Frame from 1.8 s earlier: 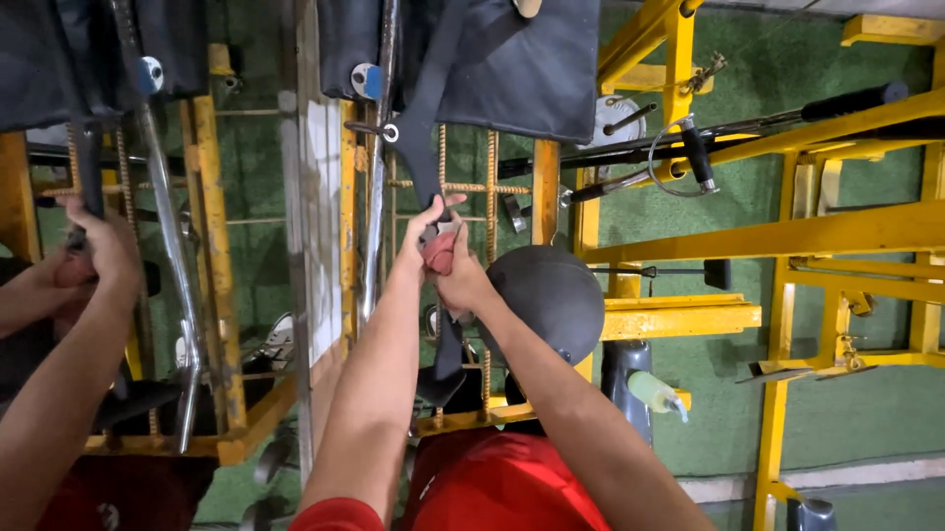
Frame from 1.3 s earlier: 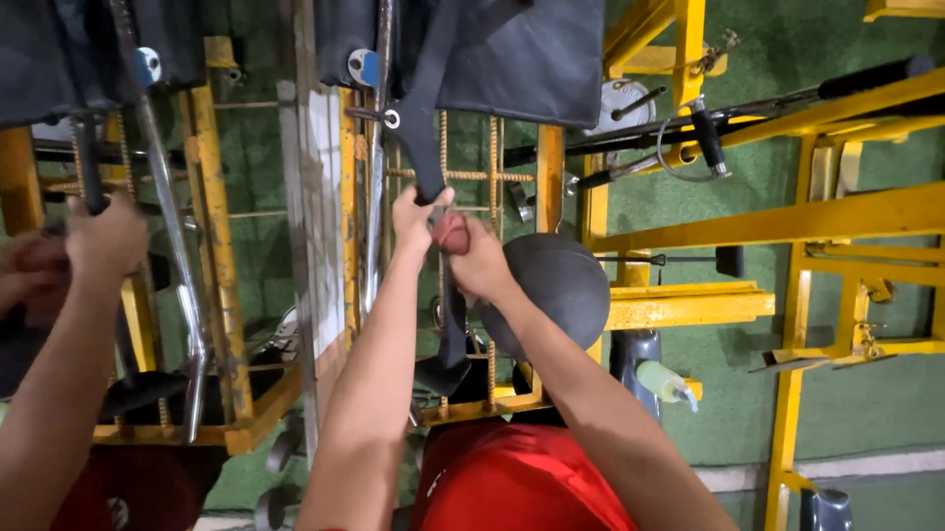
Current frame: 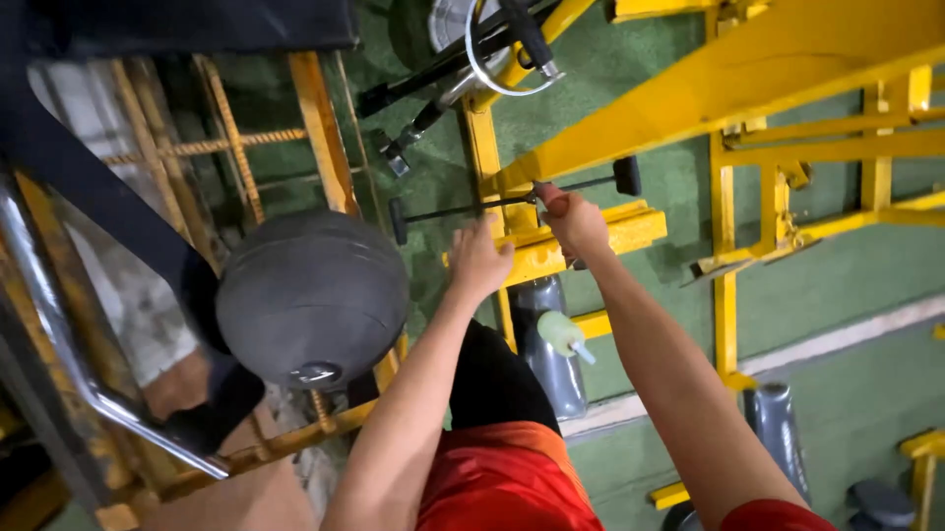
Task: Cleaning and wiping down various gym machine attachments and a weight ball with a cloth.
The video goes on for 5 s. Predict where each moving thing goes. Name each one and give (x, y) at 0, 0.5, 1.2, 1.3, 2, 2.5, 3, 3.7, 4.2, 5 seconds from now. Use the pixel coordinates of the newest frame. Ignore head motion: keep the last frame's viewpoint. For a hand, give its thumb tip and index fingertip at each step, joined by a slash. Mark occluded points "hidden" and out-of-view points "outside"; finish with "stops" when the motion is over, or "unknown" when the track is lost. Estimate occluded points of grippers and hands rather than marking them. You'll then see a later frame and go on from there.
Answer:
red cleaning cloth: (557, 208) (528, 200) (565, 223) (582, 224) (737, 297) outside outside outside (84, 430) (138, 361)
black flat wide-grip attachment: (520, 199) (513, 203) (527, 204) (532, 205) (668, 265) (766, 369) (522, 509) (147, 331) outside (16, 175)
left hand: (508, 243)/(491, 211) (519, 251)/(500, 228) (497, 272)/(487, 254) (496, 272)/(484, 251) (572, 295)/(555, 239) (657, 401)/(600, 371) outside (122, 462)/(156, 477) outside/(68, 296) (93, 272)/(141, 276)
right hand: (541, 216)/(562, 204) (521, 200)/(533, 201) (554, 201)/(556, 197) (567, 203)/(572, 201) (708, 273)/(725, 284) (919, 429)/(916, 431) outside outside (78, 466)/(50, 363) (141, 390)/(114, 317)

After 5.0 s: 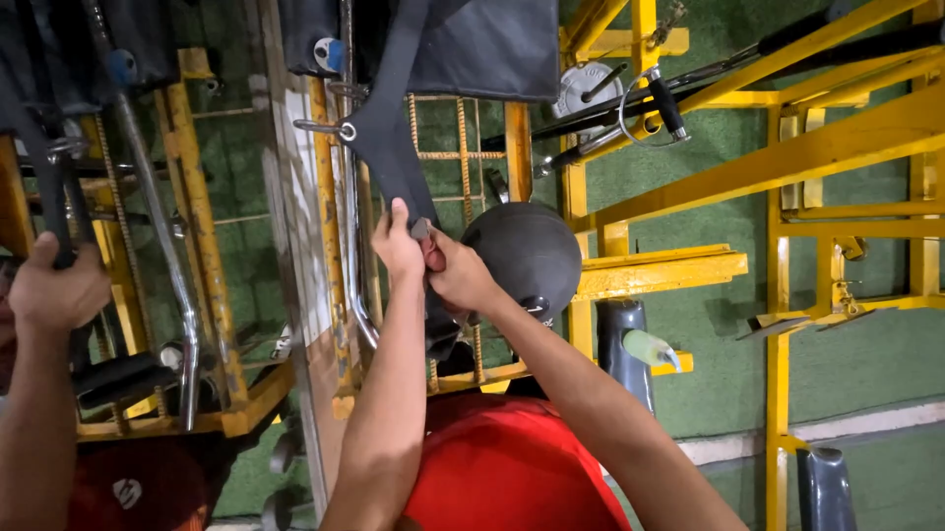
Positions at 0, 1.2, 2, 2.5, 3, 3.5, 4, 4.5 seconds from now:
red cleaning cloth: (431, 252) (439, 211) (446, 201) (447, 202) (461, 184) (574, 174) (629, 171) (639, 175)
black flat wide-grip attachment: (380, 133) (410, 123) (440, 128) (440, 138) stops
left hand: (394, 200)/(409, 211) (417, 213)/(411, 199) (412, 204)/(409, 218) (414, 209)/(408, 218) (433, 194)/(399, 176) (558, 150)/(540, 126) (613, 156)/(601, 129) (609, 153)/(596, 131)
right hand: (429, 271)/(423, 222) (423, 212)/(445, 177) (437, 209)/(454, 149) (441, 213)/(452, 189) (446, 183)/(474, 146) (587, 135)/(587, 141) (623, 139)/(641, 109) (627, 146)/(635, 136)

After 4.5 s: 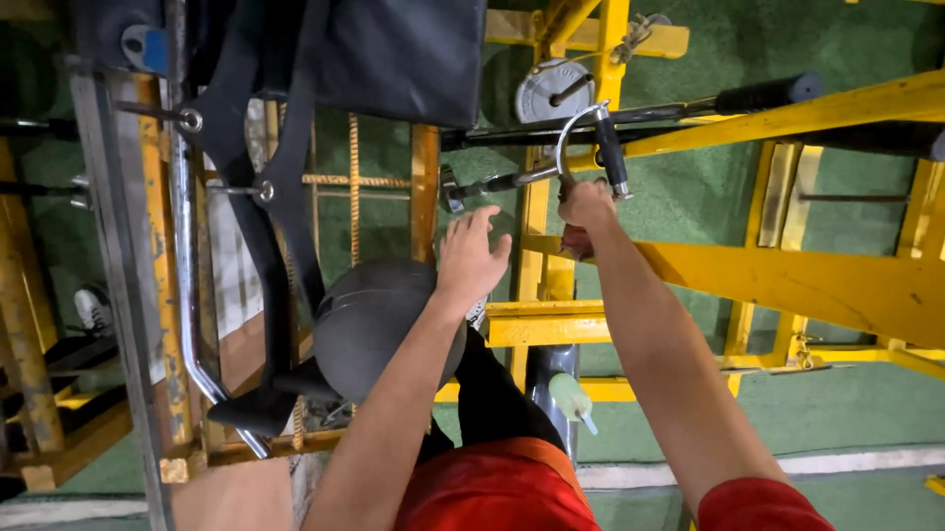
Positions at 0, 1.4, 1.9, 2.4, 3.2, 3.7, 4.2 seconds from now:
red cleaning cloth: (576, 239) hidden (513, 299) (515, 288) outside (598, 530) (470, 459)
chrome bar with D-handles: (532, 176) (464, 212) (483, 224) (491, 218) (528, 301) (499, 259) (322, 219)
left hand: (505, 241)/(495, 210) (484, 198)/(482, 207) (478, 202)/(494, 223) (462, 222)/(463, 209) (549, 281)/(523, 222) (530, 305)/(522, 304) (388, 326)/(385, 336)
right hand: (566, 205)/(580, 191) (482, 290)/(480, 278) (490, 245)/(506, 234) (496, 234)/(504, 229) outside unknown

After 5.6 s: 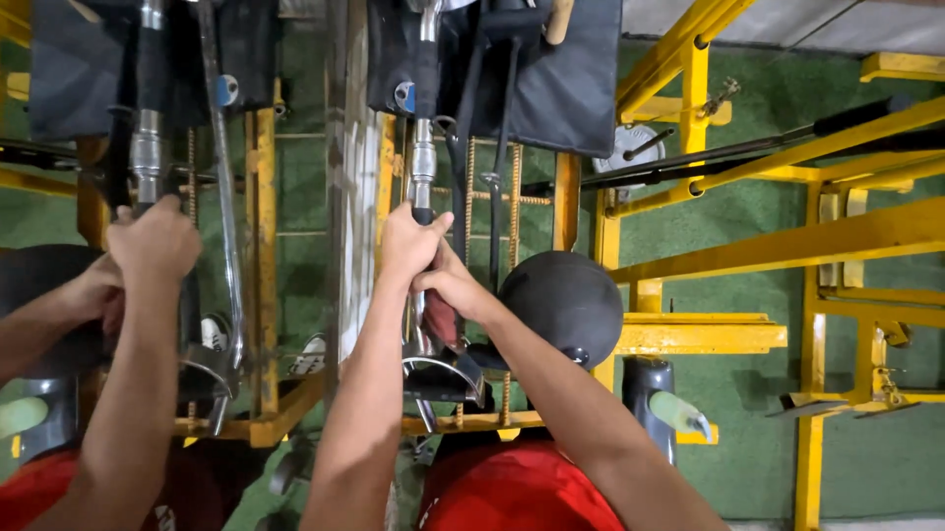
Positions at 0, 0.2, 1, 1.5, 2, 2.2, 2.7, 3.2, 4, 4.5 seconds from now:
red cleaning cloth: (442, 316) (440, 315) (618, 249) (716, 193) (855, 109) (810, 146) (756, 177) (717, 185) (717, 177) (717, 170)
chrome lat bar with black grips: (716, 152) (716, 152) (716, 152) (716, 152) (716, 152) (716, 152) (738, 120) (737, 118) (857, 83) (740, 158)
left hand: (448, 215)/(424, 221) (446, 209)/(423, 220) (596, 196)/(581, 162) (705, 200)/(701, 162) (815, 103)/(826, 79) (847, 92)/(895, 67) (833, 91)/(860, 87) (820, 63)/(813, 41) outside (803, 359)/(812, 337)
right hand: (417, 284)/(410, 235) (416, 285)/(411, 238) (628, 200)/(626, 184) (737, 151)/(793, 128) (837, 102)/(860, 82) (841, 117)/(855, 106) (794, 149)/(804, 138) (739, 147)/(768, 119) (723, 130)/(714, 119) (731, 135)/(721, 124)

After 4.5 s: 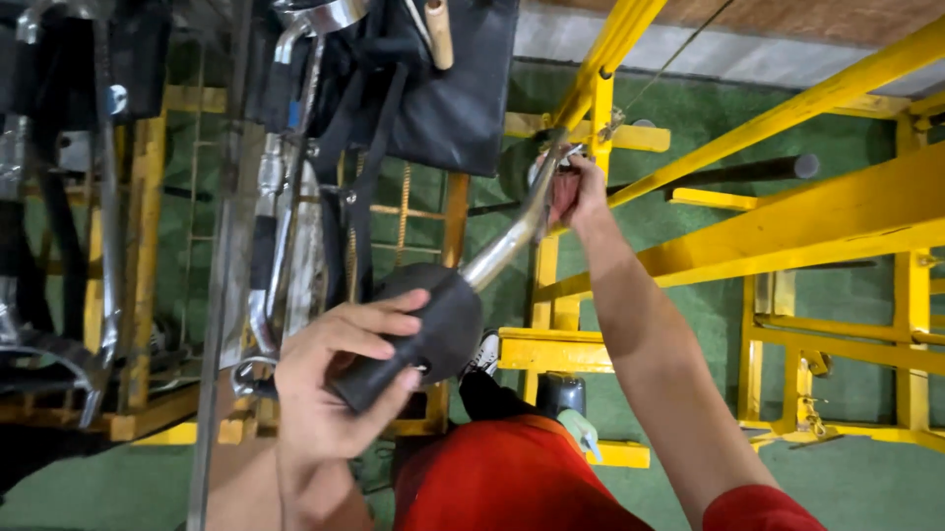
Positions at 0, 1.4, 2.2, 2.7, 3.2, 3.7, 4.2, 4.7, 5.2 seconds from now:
red cleaning cloth: (563, 192) (347, 262) (356, 296) (354, 306) (398, 264) (550, 233) hidden hidden hidden
chrome lat bar with black grips: (543, 180) (305, 79) (343, 82) (340, 93) (351, 106) stops
long black lat bar: (642, 184) (642, 184) (642, 184) (642, 184) (642, 184) (642, 184) (642, 184) (608, 187) (622, 194)
left hand: (412, 373)/(391, 351) (296, 233)/(307, 216) (324, 216)/(332, 215) (321, 226)/(311, 214) (352, 221)/(317, 191) (506, 203)/(493, 165) (600, 176)/(599, 141) (618, 183)/(627, 146) (619, 203)/(644, 154)
right hand: (572, 158)/(563, 148) (316, 204)/(330, 169) (331, 244)/(340, 237) (336, 256)/(335, 245) (405, 211)/(400, 202) (575, 197)/(585, 188) (607, 180)/(661, 191) (625, 176)/(659, 178) (613, 183)/(637, 183)

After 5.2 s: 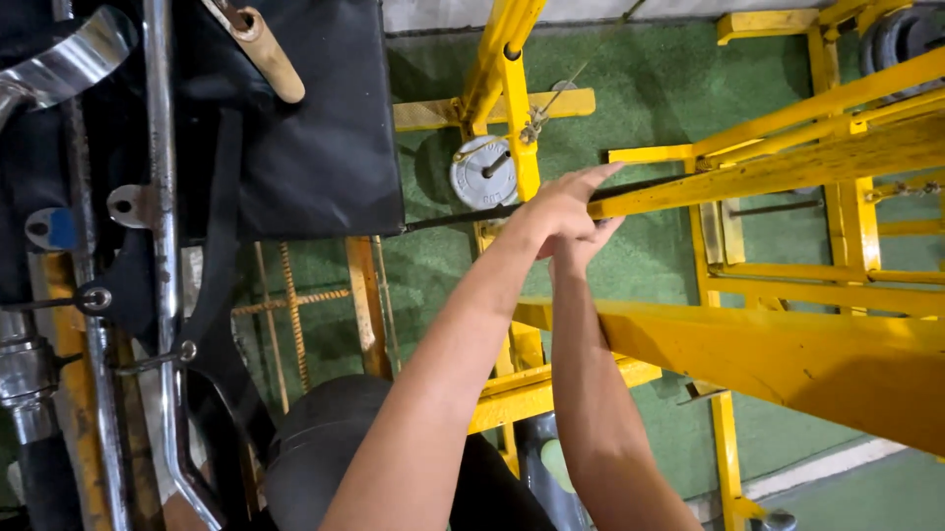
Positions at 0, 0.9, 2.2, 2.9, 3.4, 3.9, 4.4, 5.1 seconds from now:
red cleaning cloth: hidden (522, 274) (461, 380) (413, 381) (393, 356) (273, 476) (279, 498) (307, 502)
long black lat bar: (591, 198) (526, 191) (415, 495) (365, 397) (312, 359) outside (53, 309) (92, 317)
left hand: (598, 229)/(619, 159) (576, 186)/(561, 170) outside outside outside outside outside/(179, 473) (232, 504)/(171, 466)
right hand: (582, 198)/(611, 189) (537, 238)/(568, 229) (439, 317)/(441, 308) (417, 334)/(384, 305) (389, 325)/(391, 260) (232, 412)/(220, 352) (213, 447)/(203, 399) (240, 461)/(247, 401)

